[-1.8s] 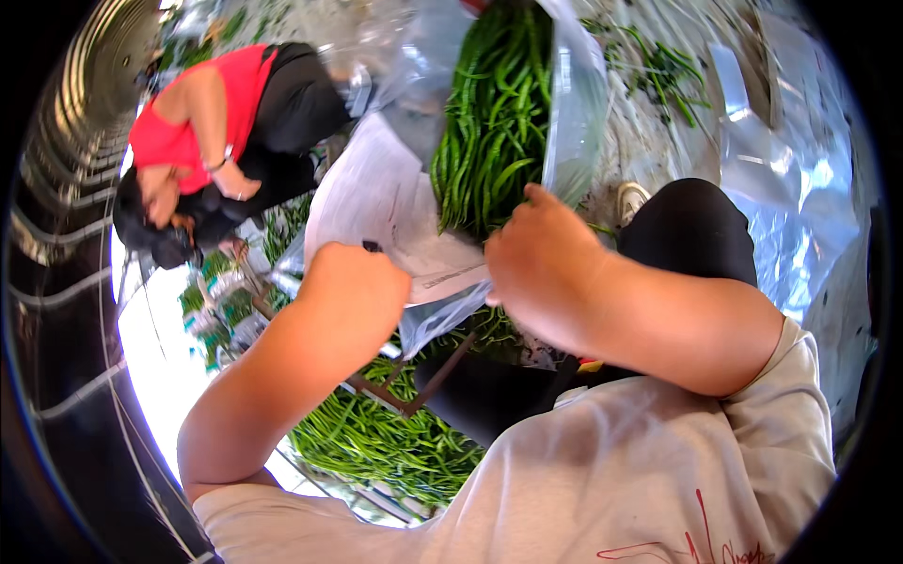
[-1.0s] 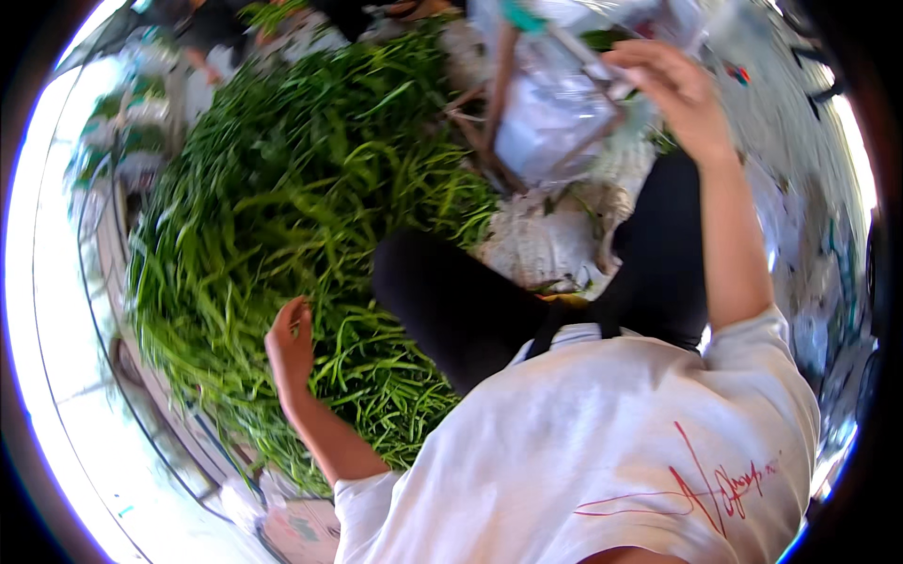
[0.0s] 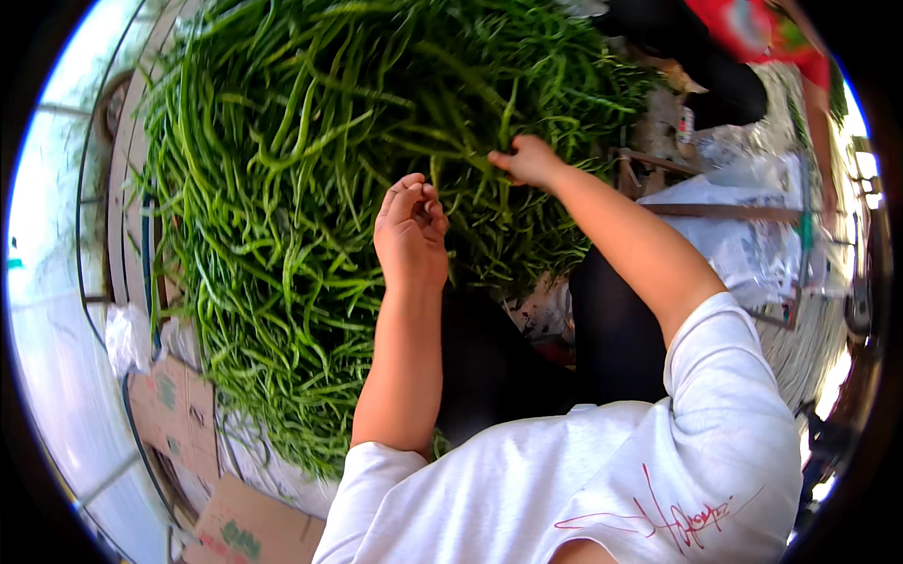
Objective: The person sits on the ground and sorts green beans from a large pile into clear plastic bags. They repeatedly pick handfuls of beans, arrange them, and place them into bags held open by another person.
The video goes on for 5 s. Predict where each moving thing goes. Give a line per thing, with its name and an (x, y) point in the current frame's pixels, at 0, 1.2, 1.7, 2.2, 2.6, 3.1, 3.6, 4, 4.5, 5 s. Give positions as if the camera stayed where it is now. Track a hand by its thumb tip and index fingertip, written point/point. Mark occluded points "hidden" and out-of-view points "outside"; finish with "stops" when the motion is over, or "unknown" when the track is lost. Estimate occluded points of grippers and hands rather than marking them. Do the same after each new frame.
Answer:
bunch of long green peppers: (473, 158) (565, 127) (607, 174) (569, 427) (447, 525) (434, 449) (388, 261) (334, 253) (385, 211) (392, 192)
left hand: (412, 182)/(418, 173) (478, 476)/(480, 477) (487, 406)/(489, 408) (424, 499)/(425, 488) (450, 520)/(461, 512) (390, 458)/(403, 424) (343, 241)/(353, 211) (354, 252)/(359, 236) (411, 217)/(416, 208) (435, 214)/(437, 204)
right hand: (490, 155)/(510, 154) (544, 135)/(542, 112) (584, 178)/(565, 161) (579, 442)/(575, 440) outside unknown

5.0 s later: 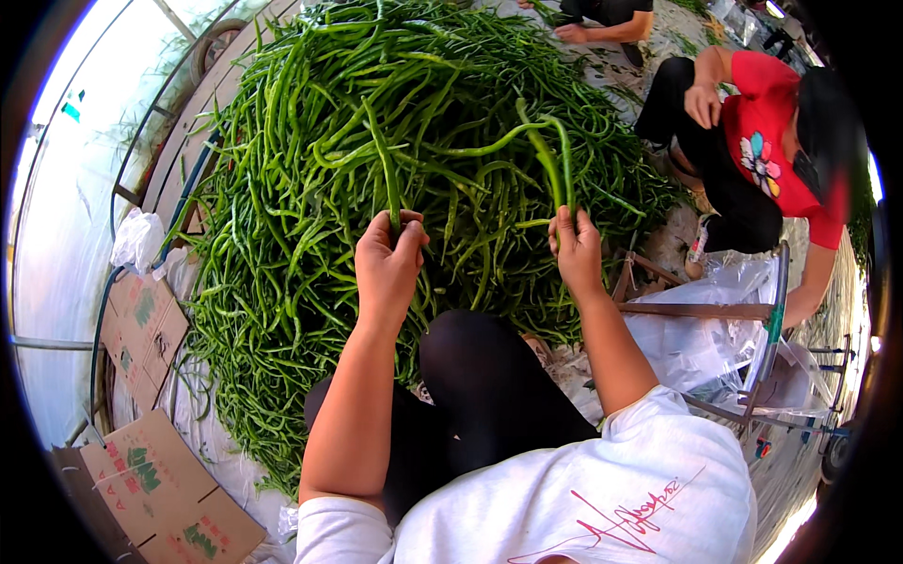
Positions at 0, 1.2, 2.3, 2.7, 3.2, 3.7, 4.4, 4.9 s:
bunch of long green peppers: (392, 197) (457, 209) (451, 224) (377, 226) (382, 214) (187, 471) outside (307, 326)
left hand: (418, 225)/(422, 218) (472, 261)/(470, 250) (481, 265)/(483, 236) (404, 223)/(397, 211) (439, 249)/(424, 228) (230, 473)/(210, 468) outside (286, 283)/(297, 270)
right hand: (560, 209)/(550, 208) (492, 243)/(478, 231) (568, 262)/(561, 243) (501, 175)/(503, 155) (513, 161)/(495, 151) (466, 293)/(446, 269) (546, 253)/(538, 236) (498, 220)/(517, 216)

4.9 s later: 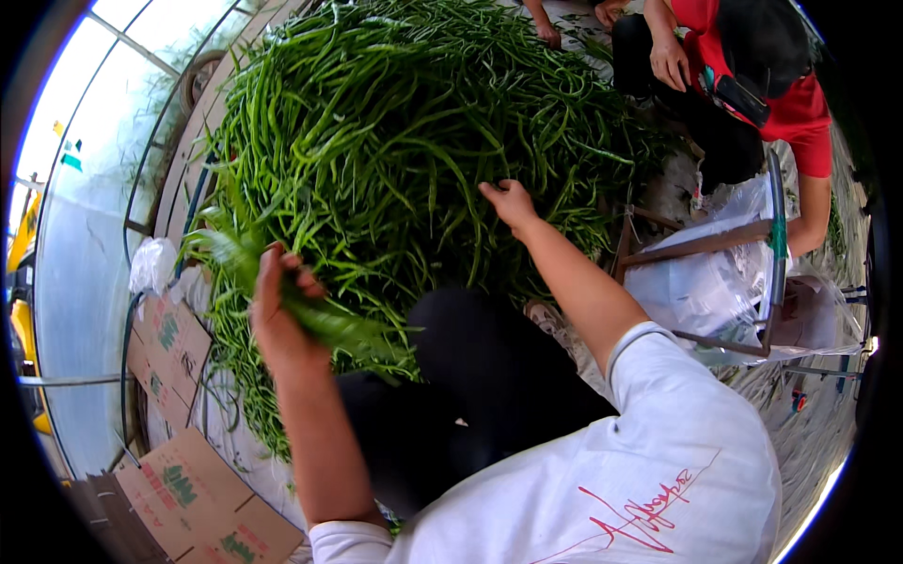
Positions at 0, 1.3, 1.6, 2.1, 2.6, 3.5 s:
bunch of long green peppers: (289, 293) (418, 172) (365, 222) (357, 215) (376, 227) (340, 227)
left hand: (265, 254)/(277, 245) (421, 219)/(404, 208) (388, 208)/(384, 206) (382, 209)/(374, 203) (398, 218)/(393, 212) (360, 218)/(355, 207)
right hand: (481, 186)/(503, 181) (505, 188)/(484, 192) (412, 264)/(403, 228) (464, 156)/(474, 167) (416, 233)/(414, 216) (415, 166)/(424, 166)

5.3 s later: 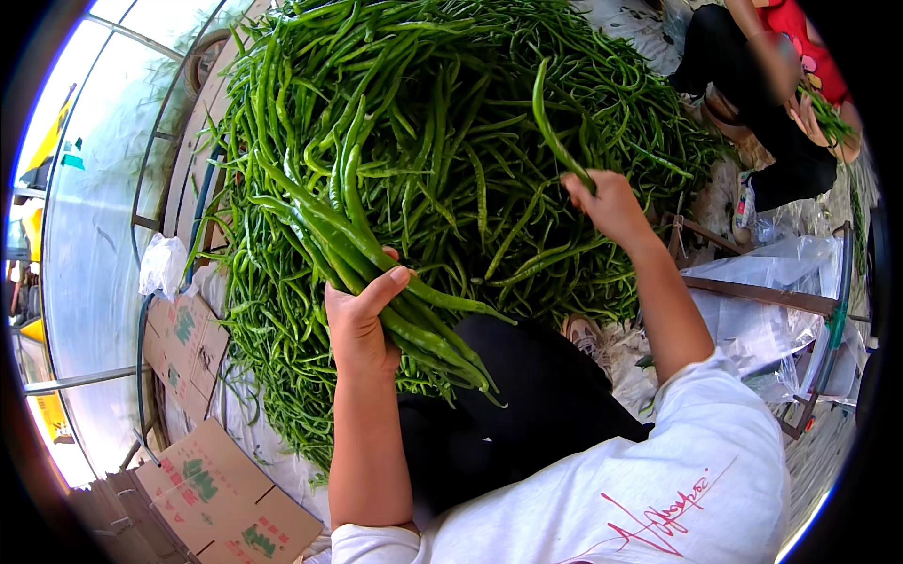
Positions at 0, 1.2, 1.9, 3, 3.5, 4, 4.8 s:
bunch of long green peppers: (370, 275) (357, 272) (361, 266) (335, 272) (339, 260) (385, 213) (431, 468)
small bunch of long green peppers: (557, 145) (557, 119) (482, 133) (503, 125) (497, 137) (577, 137) (535, 431)
left hand: (399, 272)/(381, 251) (381, 273)/(364, 253) (394, 268)/(369, 245) (374, 275)/(350, 254) (378, 266)/(354, 246) (450, 258)/(415, 213) (517, 515)/(471, 433)
right hand: (567, 186)/(573, 195) (585, 126)/(565, 111) (517, 117)/(503, 107) (476, 108)/(485, 122) (482, 138)/(478, 124) (557, 219)/(538, 175) (475, 446)/(486, 404)

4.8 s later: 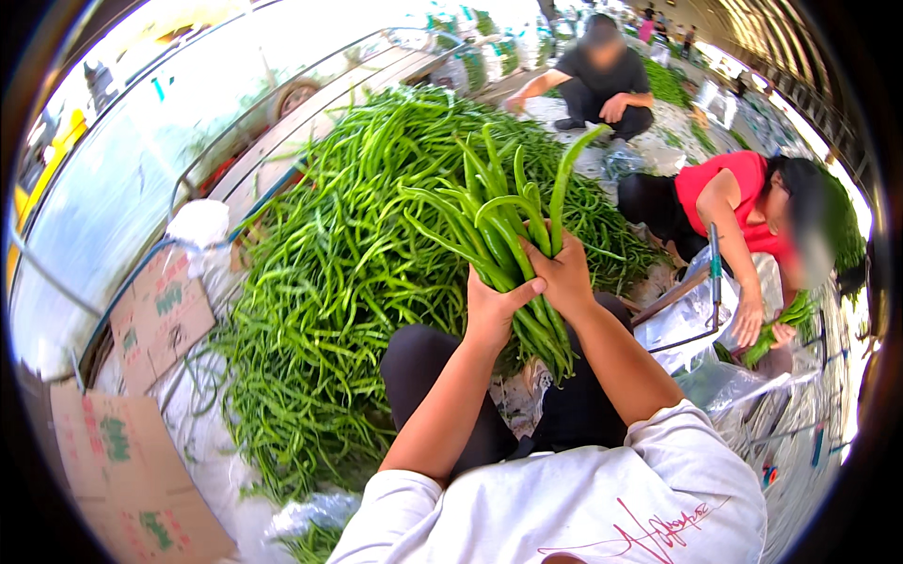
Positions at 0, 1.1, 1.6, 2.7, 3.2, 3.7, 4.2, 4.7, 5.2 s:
bunch of long green peppers: (497, 261) (451, 326) (400, 316) (611, 298) (723, 194) (802, 298) (798, 296) (709, 340) (717, 384)
small bunch of long green peppers: (543, 233) outside (543, 263) (650, 283) (774, 229) (800, 309) (800, 321) (700, 352) (707, 403)
newspaper sheet: (684, 317) (684, 317) (684, 317) (684, 317) (684, 317) (684, 317) (677, 291) (682, 290) (676, 295)
large clear plastic bag: (741, 352) (741, 352) (741, 352) (741, 352) (741, 352) (741, 352) (685, 351) (695, 360) (696, 364)
left hand: (541, 281)/(517, 242) (483, 344)/(455, 317) (435, 322)/(410, 299) (623, 324)/(627, 311) (735, 271)/(734, 246) (786, 325)/(796, 294) (702, 341)/(684, 321) (716, 337)/(709, 323) (715, 336)/(714, 332)
right hand: (521, 240)/(523, 230) outside/(276, 558) (510, 244)/(485, 234) (663, 295)/(669, 269) (790, 266)/(784, 247) (797, 296)/(798, 283) (791, 317)/(795, 307) (708, 362)/(697, 342) (716, 412)/(709, 395)

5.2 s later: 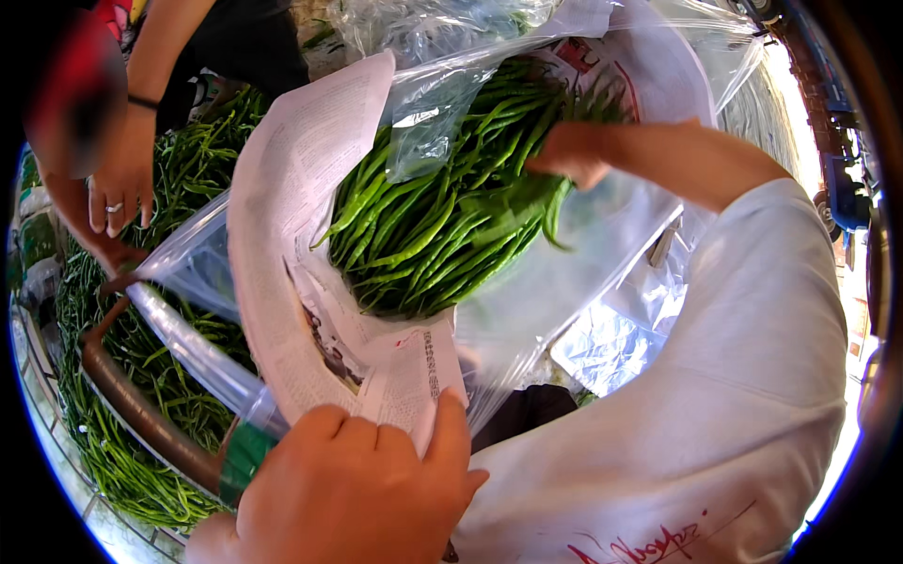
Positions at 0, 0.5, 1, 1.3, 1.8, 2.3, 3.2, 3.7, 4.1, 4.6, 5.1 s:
bunch of long green peppers: (543, 183) (501, 191) (501, 191) (501, 191) (501, 191) (501, 191) (501, 191) (501, 191) (501, 191) hidden hidden
single curved green pepper: hidden hidden hidden hidden (512, 143) (533, 83) (267, 427) (162, 459) outside outside hidden
newspaper sheet: (296, 275) (308, 274) (301, 281) (298, 281) (303, 284) (303, 269) (305, 239) stops
large clear plastic bag: (473, 226) (481, 221) (468, 223) (458, 227) (466, 226) (481, 218) (479, 227) (479, 227) (593, 298) (571, 544) (571, 544)
left hand: (451, 489)/(438, 416) (446, 488)/(442, 403) (446, 486)/(450, 399) (450, 486)/(452, 398) (445, 474)/(449, 392) (460, 448)/(437, 375) (317, 349)/(298, 361) (141, 474)/(128, 387) outside outside outside
right hand: (577, 180)/(539, 168) (572, 177)/(538, 166) (517, 169)/(510, 167) (505, 179)/(505, 179) (511, 153)/(505, 144) (569, 30)/(576, 29) (580, 175)/(500, 157) (522, 160)/(480, 120) (652, 199)/(649, 179) (493, 529)/(489, 539) (470, 529)/(465, 533)

